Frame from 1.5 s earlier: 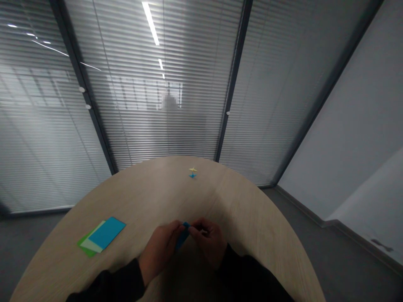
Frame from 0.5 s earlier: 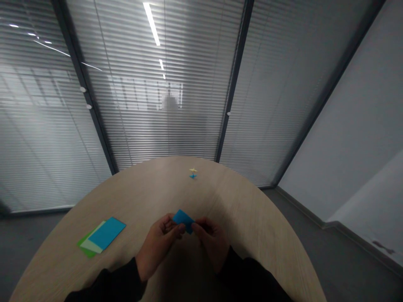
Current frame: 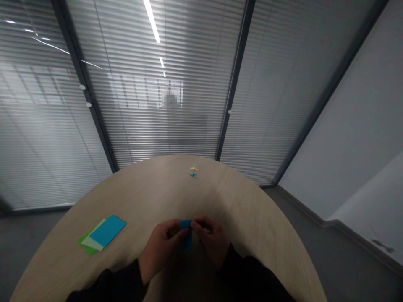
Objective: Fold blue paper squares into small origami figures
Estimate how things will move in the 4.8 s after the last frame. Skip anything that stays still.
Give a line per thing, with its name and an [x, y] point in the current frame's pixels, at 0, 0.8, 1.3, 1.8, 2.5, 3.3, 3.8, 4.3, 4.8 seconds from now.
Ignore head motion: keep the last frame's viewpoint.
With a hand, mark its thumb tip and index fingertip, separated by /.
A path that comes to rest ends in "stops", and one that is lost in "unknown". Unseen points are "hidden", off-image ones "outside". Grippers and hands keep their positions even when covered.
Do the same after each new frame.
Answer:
small blue origami paper: [186, 233] [187, 236] [187, 232] [181, 235] [180, 223] [185, 224] [187, 223] [187, 222] [188, 226]
left hand: [190, 228]/[189, 236] [189, 228]/[190, 237] [190, 227]/[190, 226] [184, 220]/[184, 225] [184, 220]/[187, 219] [186, 228]/[181, 234] [183, 220]/[182, 219] [182, 221]/[182, 221] [188, 229]/[187, 218]
right hand: [192, 223]/[191, 226] [192, 222]/[191, 229] [190, 227]/[191, 232] [185, 234]/[184, 239] [189, 229]/[189, 233] [184, 235]/[185, 226] [201, 226]/[191, 221] [194, 228]/[194, 228] [192, 227]/[197, 212]

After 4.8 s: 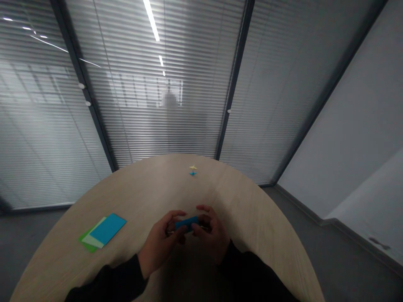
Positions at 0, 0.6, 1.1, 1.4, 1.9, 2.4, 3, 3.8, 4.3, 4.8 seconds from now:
small blue origami paper: [187, 224] [187, 225] [188, 226] [189, 229] [185, 234] [187, 229] [188, 226] [189, 227] [191, 224] [190, 224]
left hand: [187, 227]/[187, 216] [186, 226]/[189, 222] [185, 226]/[187, 220] [188, 231]/[190, 229] [190, 238]/[187, 247] [192, 235]/[192, 245] [191, 234]/[192, 242] [188, 236]/[187, 246] [186, 225]/[187, 242] [187, 225]/[185, 241]
right hand: [192, 225]/[196, 210] [191, 220]/[192, 225] [192, 221]/[194, 226] [195, 223]/[196, 225] [190, 233]/[191, 233] [189, 232]/[190, 229] [189, 228]/[190, 232] [205, 209]/[204, 215] [195, 221]/[200, 229] [197, 222]/[198, 214]

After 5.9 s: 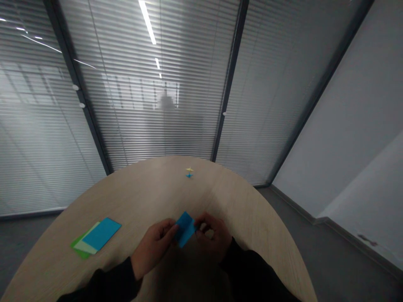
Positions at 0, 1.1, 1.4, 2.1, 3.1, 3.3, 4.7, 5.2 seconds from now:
left hand: [180, 225]/[179, 237] [181, 229]/[183, 222] [181, 229]/[183, 223] [184, 230]/[184, 228] [183, 228]/[184, 223] [183, 228]/[184, 222] [177, 220]/[177, 219] [178, 220]/[179, 223]
right hand: [198, 233]/[194, 228] [193, 232]/[194, 228] [192, 233]/[193, 230] [187, 234]/[187, 218] [186, 226]/[186, 225] [187, 224]/[187, 228] [191, 221]/[192, 226] [189, 223]/[191, 228]

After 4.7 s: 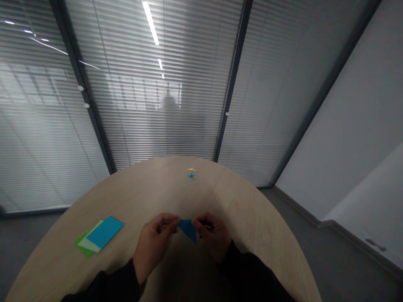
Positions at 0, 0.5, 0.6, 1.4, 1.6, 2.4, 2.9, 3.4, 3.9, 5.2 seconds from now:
small blue origami paper: [188, 229] [187, 231] [187, 231] [184, 226] [185, 222] [187, 219] [188, 219] [189, 218] [195, 216] [180, 234]
left hand: [179, 220]/[179, 219] [181, 220]/[181, 223] [180, 220]/[181, 223] [187, 226]/[188, 236] [191, 230]/[196, 235] [194, 234]/[195, 244] [194, 234]/[197, 247] [192, 235]/[193, 247] [188, 227]/[193, 248] [178, 217]/[181, 224]
right hand: [193, 221]/[195, 226] [192, 223]/[193, 228] [192, 223]/[193, 228] [191, 221]/[193, 227] [193, 219]/[193, 227] [195, 216]/[196, 221] [196, 215]/[196, 220] [198, 215]/[196, 220] [202, 212]/[201, 221] [185, 230]/[187, 234]

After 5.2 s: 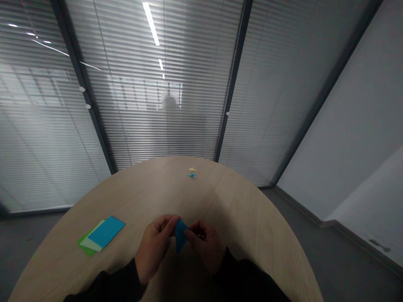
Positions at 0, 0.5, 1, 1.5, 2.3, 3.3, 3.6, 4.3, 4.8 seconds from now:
small blue origami paper: [181, 234] [177, 234] [183, 234] [188, 233] [192, 231] [194, 226] [191, 233] [185, 222] [185, 223]
left hand: [179, 217]/[182, 224] [176, 218]/[180, 224] [183, 223]/[185, 231] [185, 226]/[185, 237] [184, 226]/[184, 239] [182, 223]/[182, 234] [185, 229]/[187, 228] [182, 222]/[185, 227] [182, 225]/[188, 232]
right hand: [186, 230]/[188, 234] [180, 236]/[182, 243] [183, 233]/[183, 240] [190, 225]/[191, 232] [194, 222]/[195, 225] [202, 214]/[201, 220] [196, 219]/[196, 226] [189, 228]/[188, 226] [189, 227]/[187, 231]

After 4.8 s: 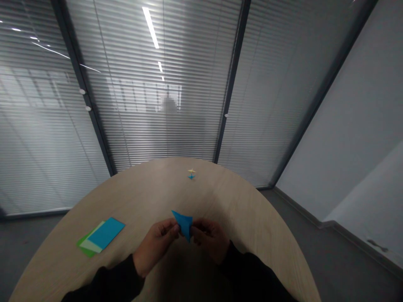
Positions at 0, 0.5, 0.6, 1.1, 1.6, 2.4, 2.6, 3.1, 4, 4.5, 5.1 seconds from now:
small blue origami paper: [184, 224] [192, 228] [194, 227] [189, 227] [186, 224] [185, 232] [186, 235] [186, 232] [185, 230] [185, 230] [184, 227]
left hand: [182, 226]/[187, 233] [183, 239]/[191, 220] [183, 240]/[192, 220] [180, 234]/[184, 236] [182, 232]/[178, 235] [185, 232]/[188, 227] [186, 232]/[187, 228] [179, 220]/[178, 218] [178, 220]/[179, 218] [178, 218]/[181, 220] [185, 222]/[187, 227]
right hand: [189, 228]/[187, 232] [192, 232]/[193, 210] [192, 232]/[191, 214] [199, 231]/[191, 228] [193, 233]/[194, 232] [189, 232]/[188, 232] [189, 230]/[188, 232] [190, 227]/[190, 232] [190, 225]/[189, 231] stops

